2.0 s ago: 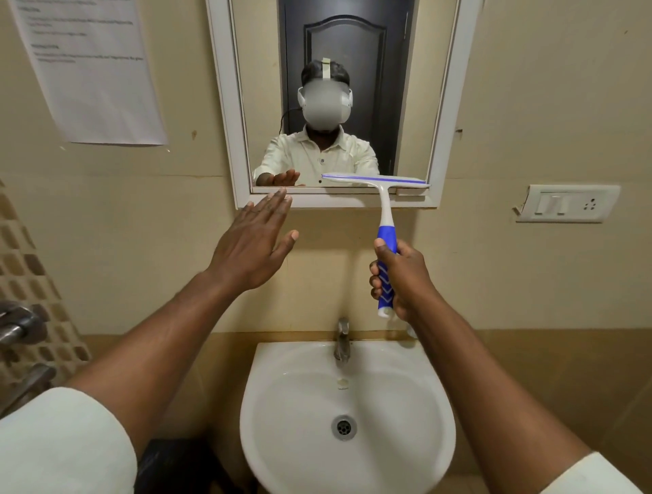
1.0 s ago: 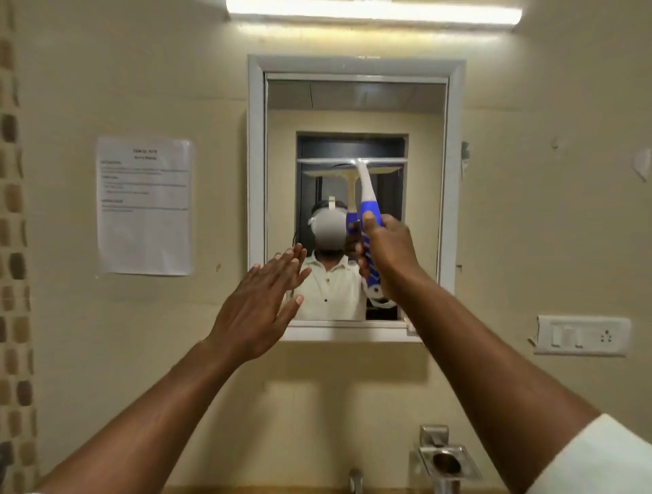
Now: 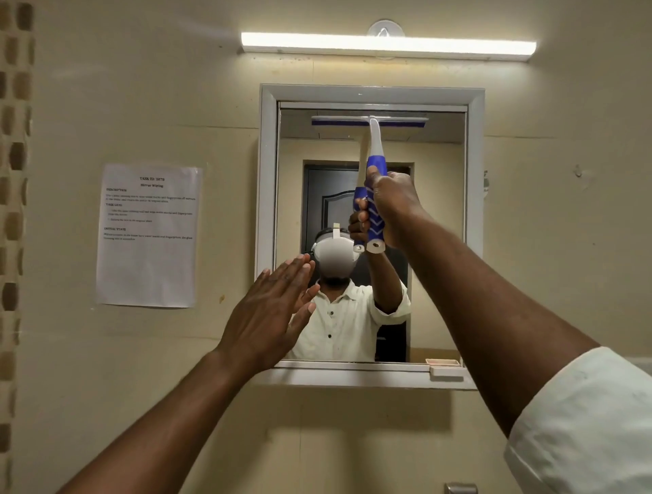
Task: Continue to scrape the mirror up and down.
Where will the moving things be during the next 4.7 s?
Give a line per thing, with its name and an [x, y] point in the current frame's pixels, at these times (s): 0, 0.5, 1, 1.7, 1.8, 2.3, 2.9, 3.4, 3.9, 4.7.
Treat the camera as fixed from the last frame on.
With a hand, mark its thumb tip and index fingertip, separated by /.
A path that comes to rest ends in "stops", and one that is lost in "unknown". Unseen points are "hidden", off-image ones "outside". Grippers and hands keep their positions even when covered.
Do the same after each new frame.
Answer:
blue and white squeegee: [376, 161] [369, 218] [366, 307] [350, 428] [350, 439] [343, 308] [333, 141] [328, 153] [339, 150] [335, 179]
left hand: [311, 300]/[307, 256] [310, 280]/[298, 237] [307, 340]/[299, 290] [282, 410]/[274, 357] [280, 414]/[272, 361] [265, 358]/[258, 309] [256, 270]/[248, 224] [256, 284]/[247, 238] [253, 287]/[243, 240] [258, 297]/[248, 247]
right hand: [369, 170]/[367, 180] [362, 228]/[357, 238] [358, 321]/[353, 327] [344, 451]/[336, 469] [343, 461]/[335, 480] [339, 326]/[328, 341] [327, 151]/[321, 161] [321, 167]/[316, 175] [334, 161]/[329, 171] [327, 196]/[326, 202]

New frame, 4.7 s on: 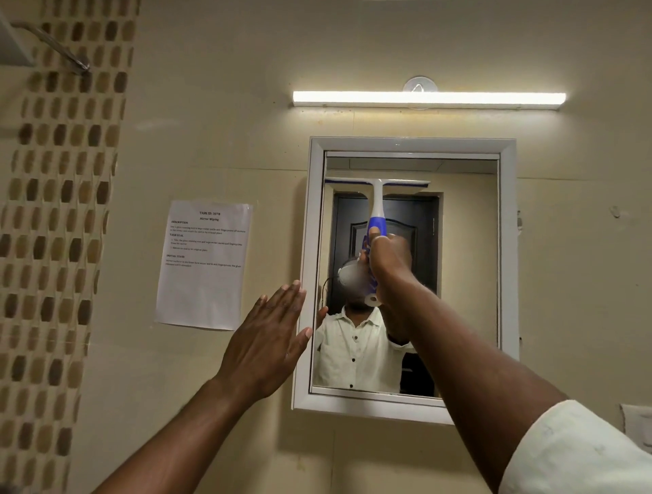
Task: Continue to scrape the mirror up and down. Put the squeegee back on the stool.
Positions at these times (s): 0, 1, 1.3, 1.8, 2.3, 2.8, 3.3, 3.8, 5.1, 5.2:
blue and white squeegee: [377, 221] [370, 333] [368, 378] [367, 442] [365, 474] [371, 461] [359, 418] [316, 378] outside outside
left hand: [310, 327]/[301, 281] [317, 383]/[309, 337] [316, 415]/[308, 367] [329, 466]/[322, 413] outside [339, 490]/outside [285, 453]/[280, 425] [223, 441]/[215, 392] outside outside
right hand: [369, 236]/[367, 241] [363, 347]/[359, 355] [365, 393]/[358, 400] [361, 460]/[352, 479] [359, 492]/outside [367, 484]/outside [356, 436]/[345, 451] [315, 397]/[302, 411] outside outside

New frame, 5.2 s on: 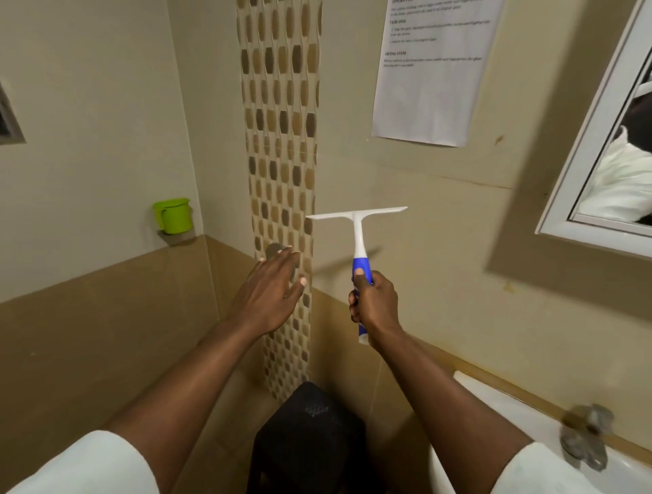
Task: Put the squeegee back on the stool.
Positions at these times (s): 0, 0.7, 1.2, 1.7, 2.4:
blue and white squeegee: [361, 261] [357, 302] [352, 348] [334, 403] [323, 432]
left hand: [303, 275]/[298, 248] [317, 312]/[314, 292] [315, 361]/[309, 341] [299, 409]/[291, 390] [309, 466]/[308, 445]
right hand: [358, 272]/[353, 284] [353, 311]/[350, 318] [341, 357]/[350, 356] [325, 412]/[332, 414] [313, 441]/[323, 441]

